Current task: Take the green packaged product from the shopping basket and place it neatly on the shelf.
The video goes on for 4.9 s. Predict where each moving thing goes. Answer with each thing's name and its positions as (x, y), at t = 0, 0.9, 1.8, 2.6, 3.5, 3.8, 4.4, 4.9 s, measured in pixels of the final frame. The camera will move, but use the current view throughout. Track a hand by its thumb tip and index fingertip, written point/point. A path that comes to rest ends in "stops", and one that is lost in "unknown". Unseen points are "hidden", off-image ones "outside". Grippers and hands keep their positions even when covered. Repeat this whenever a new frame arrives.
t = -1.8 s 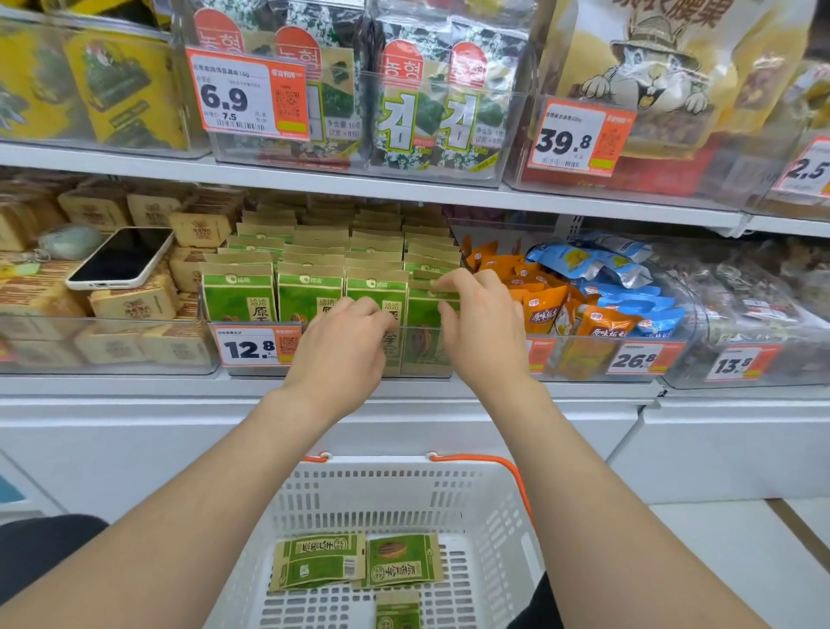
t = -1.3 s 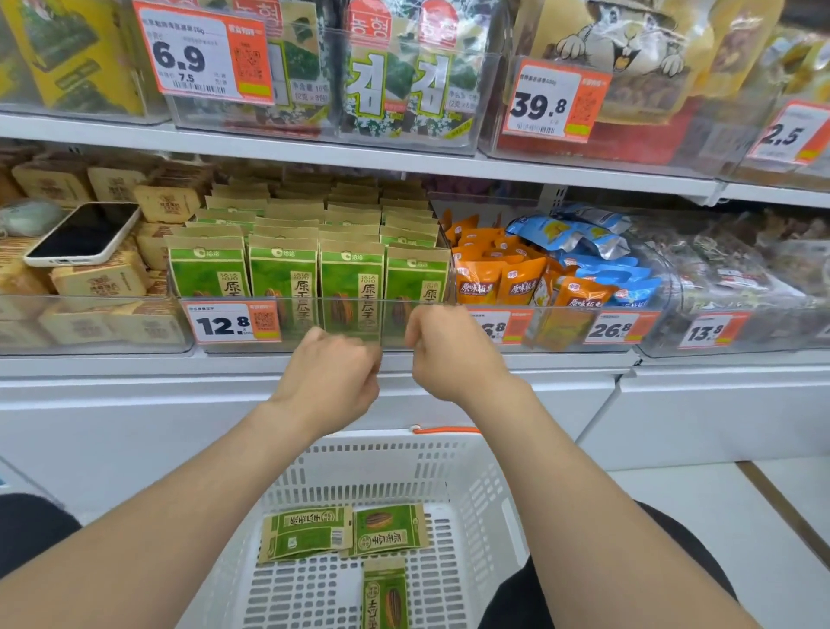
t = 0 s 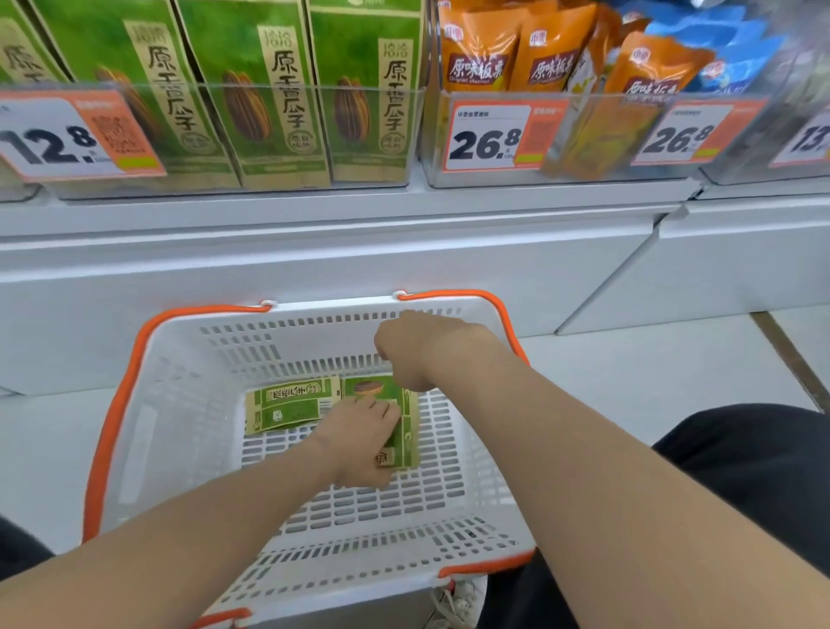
green sunflower seed packet: (396, 432) (318, 154) outside outside (320, 5) (330, 39) (340, 70) (340, 70)
left hand: (393, 471)/(387, 421) (284, 94)/(295, 121) outside outside outside outside (273, 47)/(282, 25) (306, 327)/(305, 339)
right hand: (414, 358)/(393, 354) (336, 158)/(336, 127) outside outside outside (386, 21)/outside (395, 36)/outside (386, 326)/(372, 323)

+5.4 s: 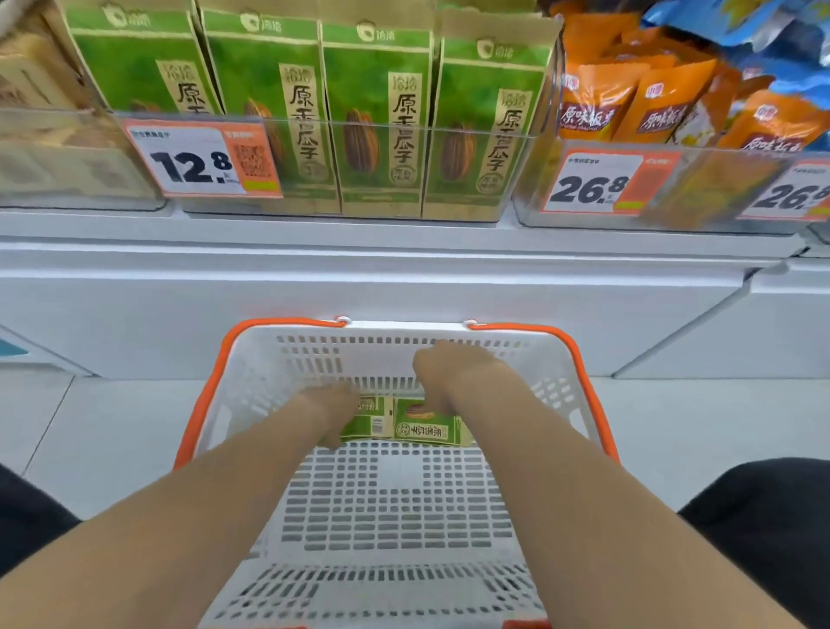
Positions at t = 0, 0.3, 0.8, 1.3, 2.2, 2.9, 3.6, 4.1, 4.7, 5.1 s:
green sunflower seed packet: (359, 418) (356, 426) (377, 420) (402, 273) (394, 4) outside (375, 2) outside (359, 93) (376, 101)
left hand: (336, 441)/(349, 403) (341, 459)/(350, 406) (394, 402)/(376, 423) (338, 166)/(385, 235) outside/(432, 16) (337, 4)/outside outside (307, 89)/outside (283, 82)/(276, 31) outside
right hand: (442, 392)/(431, 383) (436, 383)/(422, 379) (444, 401)/(417, 364) (403, 244)/(423, 251) outside outside outside outside (361, 65)/(359, 26) (363, 62)/(387, 22)

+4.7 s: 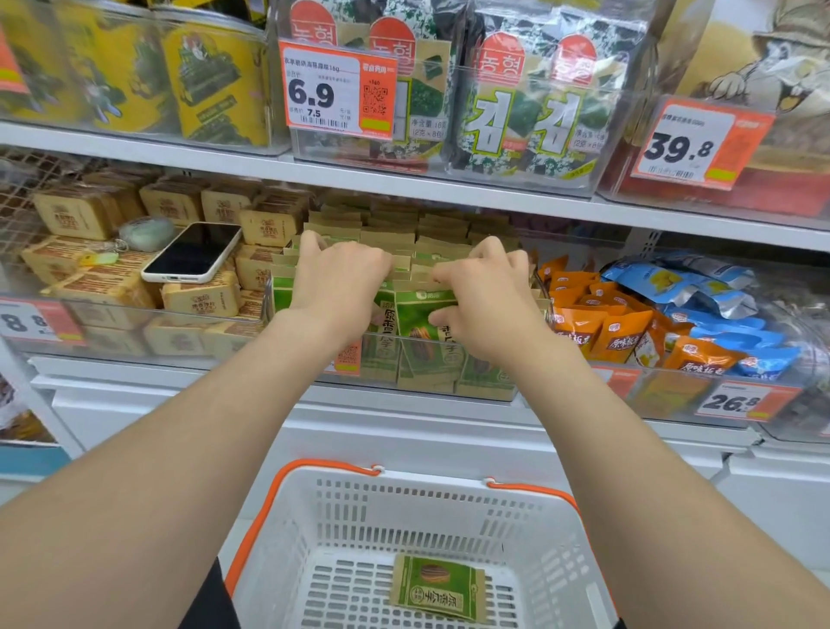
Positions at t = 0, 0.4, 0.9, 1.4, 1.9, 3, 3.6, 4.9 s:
green sunflower seed packet: (428, 327) (436, 328) (441, 326) (442, 337) (430, 349) stops
green sunflower seed packet: (438, 586) (438, 586) (438, 586) (438, 586) (438, 586) (400, 614) (384, 440) (366, 294)
left hand: (376, 309)/(379, 285) (402, 275)/(421, 257) (428, 253)/(427, 260) (419, 261)/(423, 262) (432, 446)/(438, 445) (374, 476)/(405, 485) (373, 419)/(378, 418) (332, 255)/(354, 264)
right hand: (429, 310)/(431, 291) (431, 309)/(446, 288) (444, 291)/(446, 284) (454, 309)/(470, 285) (474, 518)/(463, 518) (419, 625)/(424, 595) (375, 436)/(405, 397) (380, 297)/(381, 263)

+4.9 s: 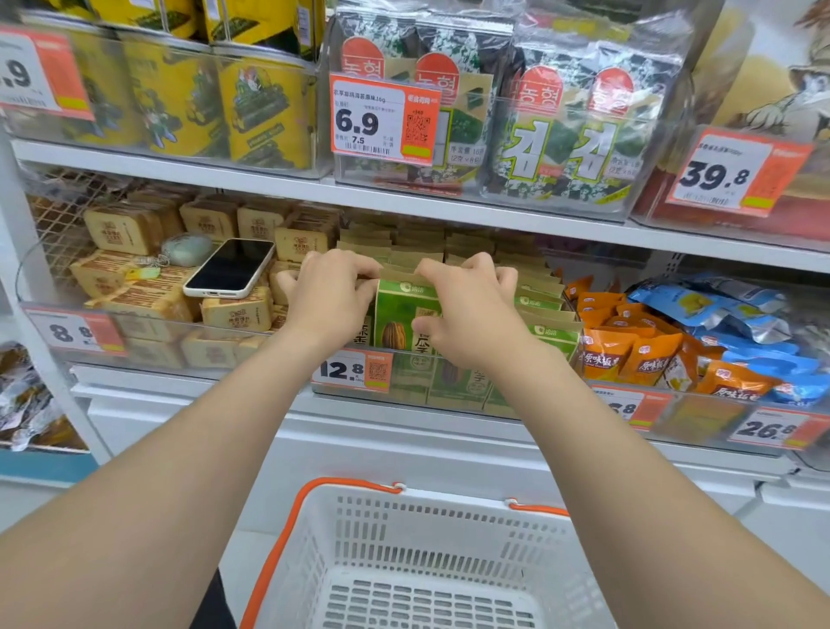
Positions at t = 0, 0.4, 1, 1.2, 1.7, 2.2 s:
green sunflower seed packet: (410, 315) (403, 342) (427, 365) stops
left hand: (366, 273)/(388, 283) (390, 273)/(394, 282) (433, 321)/(442, 264) (461, 354)/(442, 268) (428, 281)/(397, 277) (430, 276)/(407, 257)
right hand: (414, 315)/(416, 282) (418, 315)/(419, 319) (478, 304)/(503, 270) (496, 290)/(501, 285) (496, 274)/(507, 282) (472, 274)/(483, 264)

